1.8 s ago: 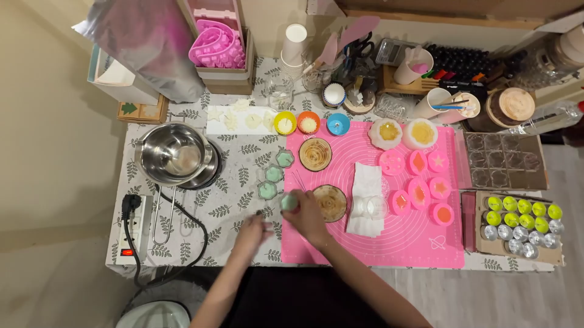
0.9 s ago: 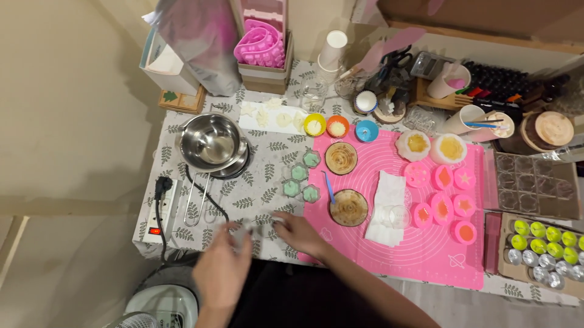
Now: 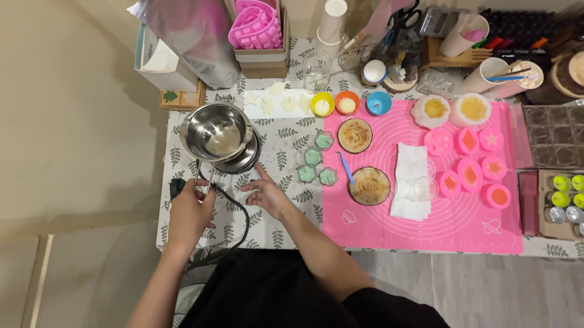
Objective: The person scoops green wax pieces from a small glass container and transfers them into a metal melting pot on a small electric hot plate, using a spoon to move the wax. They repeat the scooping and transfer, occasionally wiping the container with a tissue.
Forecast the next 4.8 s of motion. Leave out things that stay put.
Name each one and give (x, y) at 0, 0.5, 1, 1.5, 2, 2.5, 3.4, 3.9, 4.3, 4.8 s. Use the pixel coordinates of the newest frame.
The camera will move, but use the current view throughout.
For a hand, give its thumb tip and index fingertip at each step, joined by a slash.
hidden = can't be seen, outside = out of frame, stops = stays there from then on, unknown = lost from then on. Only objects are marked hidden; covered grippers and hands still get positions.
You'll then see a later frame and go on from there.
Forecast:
left hand: (213, 191)/(207, 185) (209, 193)/(203, 186) (211, 193)/(204, 188) (213, 191)/(207, 189) (218, 193)/(210, 192) (227, 193)/(200, 179) (280, 187)/(289, 182) (301, 192)/(281, 164) (294, 191)/(280, 175) (322, 179)/(303, 169)
right hand: (253, 184)/(257, 165) (251, 183)/(252, 165) (249, 180)/(252, 163) (247, 184)/(252, 163) (249, 183)/(249, 166) (276, 194)/(268, 189) (342, 173)/(333, 173) (464, 128)/(455, 124) (539, 57)/(540, 59) (508, 52)/(505, 50)

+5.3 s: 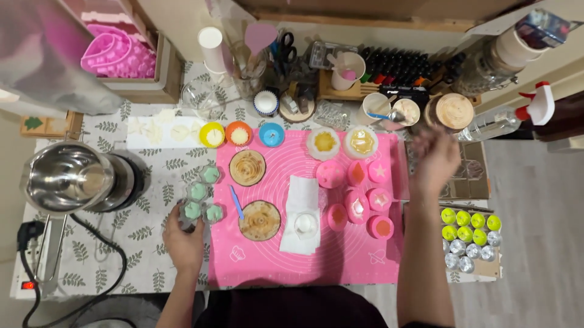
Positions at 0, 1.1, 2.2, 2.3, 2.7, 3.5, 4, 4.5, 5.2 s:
small glass container for green wax: (192, 211) (225, 230) (175, 227) (167, 229) (137, 237) (118, 247) (121, 240) (115, 238) (116, 238)
small metal spoon: (408, 136) (322, 183) (185, 254) (178, 247) (138, 252) (127, 255) (129, 245) (107, 248) (111, 245)
left hand: (203, 218)/(180, 203) (236, 234)/(227, 211) (199, 232)/(179, 212) (190, 233)/(170, 212) (161, 243)/(142, 221) (140, 251)/(122, 232) (138, 244)/(115, 223) (139, 248)/(112, 223) (138, 248)/(122, 224)
right hand: (446, 132)/(434, 130) (356, 183)/(335, 182) (203, 284)/(182, 265) (204, 272)/(195, 251) (164, 279)/(154, 256) (154, 285)/(142, 268) (159, 266)/(142, 243) (140, 265)/(124, 258) (134, 254)/(132, 242)

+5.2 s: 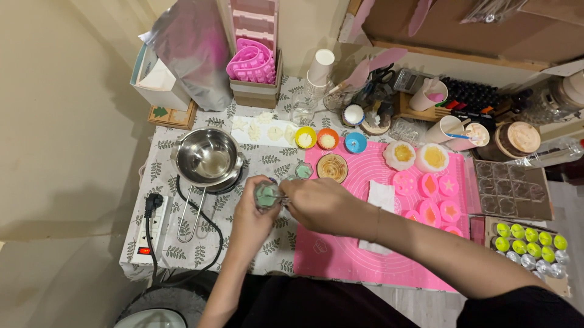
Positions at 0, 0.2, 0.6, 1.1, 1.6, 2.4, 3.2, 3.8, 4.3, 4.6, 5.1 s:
small glass container for green wax: (266, 195) (252, 194) (212, 187) (167, 191) (148, 195) (166, 182) (177, 182) (188, 181) (195, 188) (197, 188) (202, 187)
small metal spoon: (277, 196) (271, 194) (245, 165) (208, 164) (204, 162) (227, 153) (182, 176) (185, 181) (197, 176) (203, 172) (209, 159)
left hand: (280, 207)/(271, 184) (268, 203)/(256, 182) (227, 195)/(207, 176) (183, 194)/(164, 181) (167, 197)/(147, 182) (181, 187)/(164, 168) (194, 186)/(171, 164) (206, 190)/(198, 168) (211, 196)/(204, 183) (214, 196)/(210, 184) (218, 200)/(215, 182)
right hand: (296, 205)/(293, 196) (282, 190)/(275, 191) (255, 150)/(246, 165) (222, 176)/(209, 163) (220, 174)/(207, 164) (242, 153)/(232, 154) (193, 170)/(188, 171) (200, 175)/(188, 173) (205, 169)/(200, 173) (205, 167)/(203, 173) (206, 149)/(210, 165)

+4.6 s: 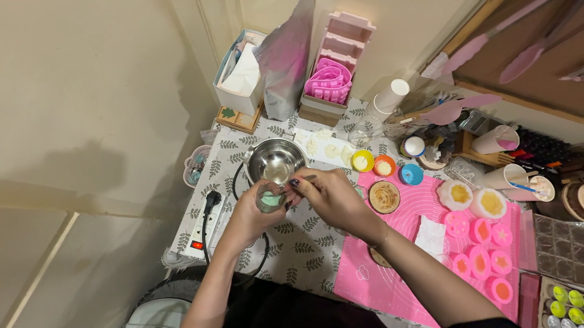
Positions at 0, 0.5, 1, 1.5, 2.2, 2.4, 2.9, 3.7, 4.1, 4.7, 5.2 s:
small glass container for green wax: (270, 198) (273, 197) (266, 187) (272, 194) (264, 178) (262, 178) (241, 181) (250, 174) (255, 165) stops
small metal spoon: (291, 186) (293, 173) (283, 171) (287, 169) (294, 157) (300, 146) (277, 173) (295, 169) (271, 171) (285, 168) (279, 174)
left hand: (286, 208)/(282, 196) (287, 213)/(284, 194) (281, 203)/(282, 182) (283, 210)/(280, 192) (275, 191)/(271, 173) (272, 188)/(265, 174) (256, 196)/(245, 168) (265, 182)/(246, 159) (273, 171)/(248, 153) (270, 167)/(252, 154) (270, 166)/(251, 155)
right hand: (296, 182)/(289, 187) (294, 164)/(290, 179) (279, 169)/(274, 169) (283, 163)/(288, 179) (300, 144)/(290, 160) (308, 130)/(295, 146) (287, 183)/(275, 171) (303, 166)/(291, 163) (281, 174)/(275, 166) (293, 168)/(279, 168) (286, 175)/(273, 169)

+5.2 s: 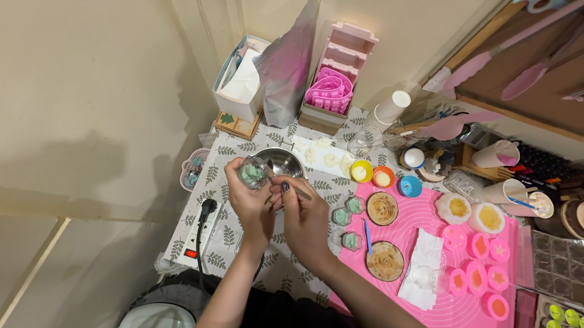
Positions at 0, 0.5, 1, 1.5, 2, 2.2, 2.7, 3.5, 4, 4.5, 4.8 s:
small glass container for green wax: (254, 173) (261, 171) (265, 168) (260, 175) (260, 179) (259, 181) (245, 181) (232, 185) (250, 183) (250, 185) (254, 187)
small metal spoon: (281, 185) (293, 179) (285, 179) (300, 165) (296, 169) (294, 167) (302, 163) (313, 171) (263, 191) (275, 184) (278, 192)
left hand: (271, 177)/(253, 164) (275, 176)/(262, 158) (283, 179)/(274, 160) (270, 193)/(273, 168) (266, 200)/(269, 182) (265, 203)/(269, 186) (251, 199)/(244, 174) (245, 199)/(237, 168) (263, 196)/(251, 166) (263, 197)/(255, 170) (268, 198)/(261, 171)
right hand: (288, 187)/(275, 180) (298, 179)/(283, 177) (294, 182)/(282, 175) (307, 161)/(291, 167) (300, 164)/(288, 173) (298, 161)/(285, 172) (308, 159)/(294, 165) (324, 171)/(306, 169) (271, 217)/(259, 198) (287, 189)/(274, 183) (289, 197)/(276, 188)

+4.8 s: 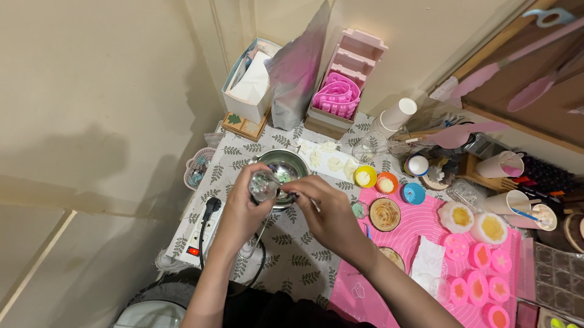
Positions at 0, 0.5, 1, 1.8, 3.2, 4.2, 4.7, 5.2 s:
small glass container for green wax: (263, 186) (268, 185) (267, 182) (265, 187) (265, 175) (268, 171) (260, 169) (256, 176)
small metal spoon: (287, 191) (292, 190) (303, 187) (297, 184) (282, 186) (289, 177) (296, 186) (301, 192)
left hand: (275, 198)/(269, 171) (278, 189)/(267, 169) (277, 191)/(264, 168) (273, 199)/(269, 168) (270, 192)/(272, 161) (257, 181)/(270, 157) (256, 178)/(259, 154) (258, 185)/(254, 161)
right hand: (298, 197)/(286, 188) (300, 194)/(291, 190) (309, 186)/(293, 189) (301, 186)/(290, 182) (299, 205)/(284, 193) (301, 181)/(288, 176) (307, 199)/(298, 187) (310, 205)/(305, 193)

